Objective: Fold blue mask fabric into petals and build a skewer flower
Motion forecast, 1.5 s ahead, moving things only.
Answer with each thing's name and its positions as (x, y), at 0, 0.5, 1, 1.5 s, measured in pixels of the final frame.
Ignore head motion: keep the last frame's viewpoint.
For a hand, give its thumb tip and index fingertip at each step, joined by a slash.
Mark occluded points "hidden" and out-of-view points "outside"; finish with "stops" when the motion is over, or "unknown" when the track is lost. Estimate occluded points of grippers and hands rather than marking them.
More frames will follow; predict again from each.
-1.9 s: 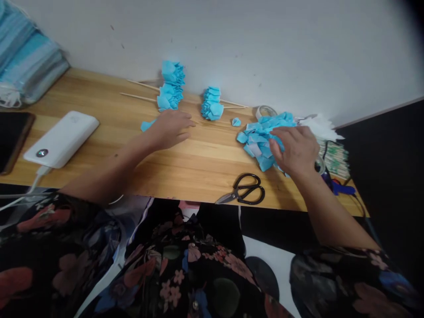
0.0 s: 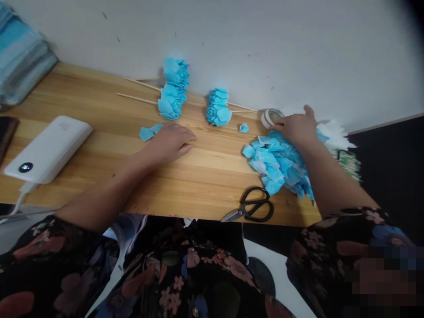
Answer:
right hand: (272, 126)/(278, 127) (267, 125)/(273, 122) (244, 118)/(241, 109) unknown

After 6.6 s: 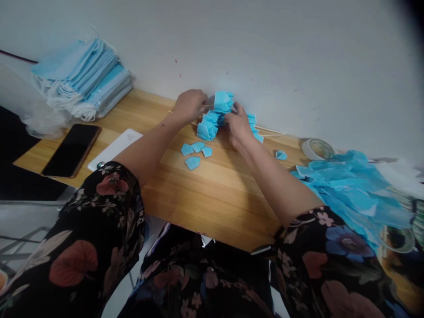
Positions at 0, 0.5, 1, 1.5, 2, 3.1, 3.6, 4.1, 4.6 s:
blue fabric flower on a skewer: (223, 102) (223, 104) (221, 101) (222, 104) (220, 95) (218, 94) (218, 94) (219, 97) (220, 99)
blue fabric flower on a skewer: (207, 130) (207, 130) (207, 130) (207, 130) (207, 130) (207, 130) (211, 127) (214, 126) (216, 128)

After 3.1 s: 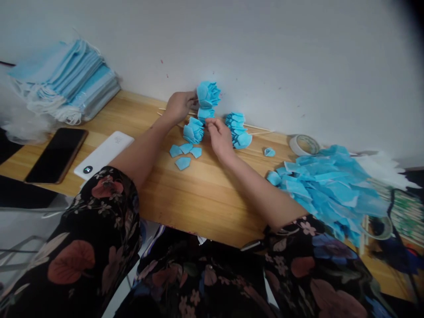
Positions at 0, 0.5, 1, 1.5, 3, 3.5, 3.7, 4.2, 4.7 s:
blue fabric flower on a skewer: (193, 132) (200, 127) (203, 126) (205, 131) stops
pair of blue fabric flowers on skewers: (238, 131) (238, 131) (238, 131) (238, 131) (355, 31) (235, 84) (215, 55) (195, 109) (159, 65)
right hand: (207, 124)/(202, 119) (203, 133)/(196, 118) (205, 134)/(200, 115) (268, 111)/(262, 99) (266, 95)/(262, 98) (192, 127)/(194, 122) (187, 115)/(185, 109) (218, 116)/(221, 93) (209, 122)/(205, 109)

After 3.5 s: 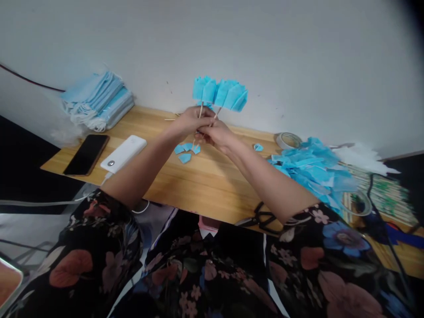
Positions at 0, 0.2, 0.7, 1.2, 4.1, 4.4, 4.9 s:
pair of blue fabric flowers on skewers: (219, 94) (205, 77) (194, 116) (166, 85) (198, 119) stops
left hand: (216, 122)/(213, 121) (200, 100)/(200, 104) (184, 115)/(183, 114) (172, 96)/(174, 99) (188, 110)/(187, 101) stops
right hand: (192, 127)/(193, 124) (187, 118)/(186, 115) (212, 119)/(213, 102) (205, 125)/(202, 115) unknown

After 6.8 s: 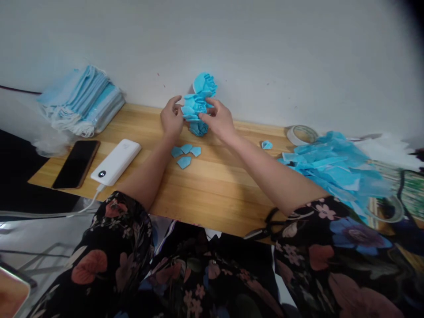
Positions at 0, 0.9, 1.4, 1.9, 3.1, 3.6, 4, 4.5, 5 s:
pair of blue fabric flowers on skewers: (195, 108) (193, 113) (183, 106) (187, 108) (195, 111) stops
left hand: (181, 102)/(181, 97) (190, 108)/(187, 101) (178, 100)/(174, 97) (174, 105)/(169, 93) (178, 97)/(176, 94) (200, 108)/(189, 96) (198, 106)/(192, 97) (188, 101)/(190, 96) (175, 88)/(175, 70)
right hand: (198, 114)/(201, 99) (221, 122)/(219, 110) (206, 124)/(205, 112) (199, 134)/(202, 124) (238, 132)/(234, 122) (207, 138)/(206, 118) (207, 138)/(205, 117) (210, 138)/(209, 120) (310, 176)/(300, 152)

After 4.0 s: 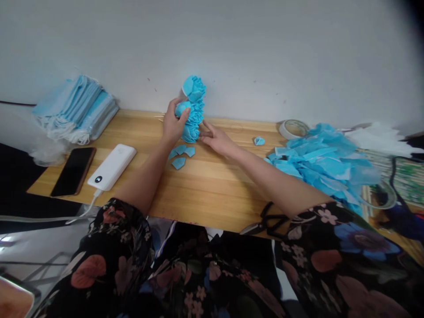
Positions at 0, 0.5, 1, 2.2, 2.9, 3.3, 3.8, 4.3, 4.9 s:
black-handled scissors: (268, 222) (268, 222) (268, 222) (266, 218) (269, 200) (282, 205) stops
left hand: (189, 107)/(183, 99) (178, 103)/(181, 98) (163, 92)/(164, 74) (194, 160)/(198, 157) (187, 153)/(189, 134) (188, 83)/(183, 67) (187, 83)/(191, 80) (186, 81)/(188, 84) (239, 180)/(245, 178)
right hand: (200, 138)/(197, 118) (203, 138)/(201, 120) (297, 167)/(288, 145) (275, 230)/(263, 213) (275, 203)/(266, 190) (258, 160)/(243, 148) (227, 117)/(220, 104) (237, 113)/(230, 101) (260, 142)/(246, 136)

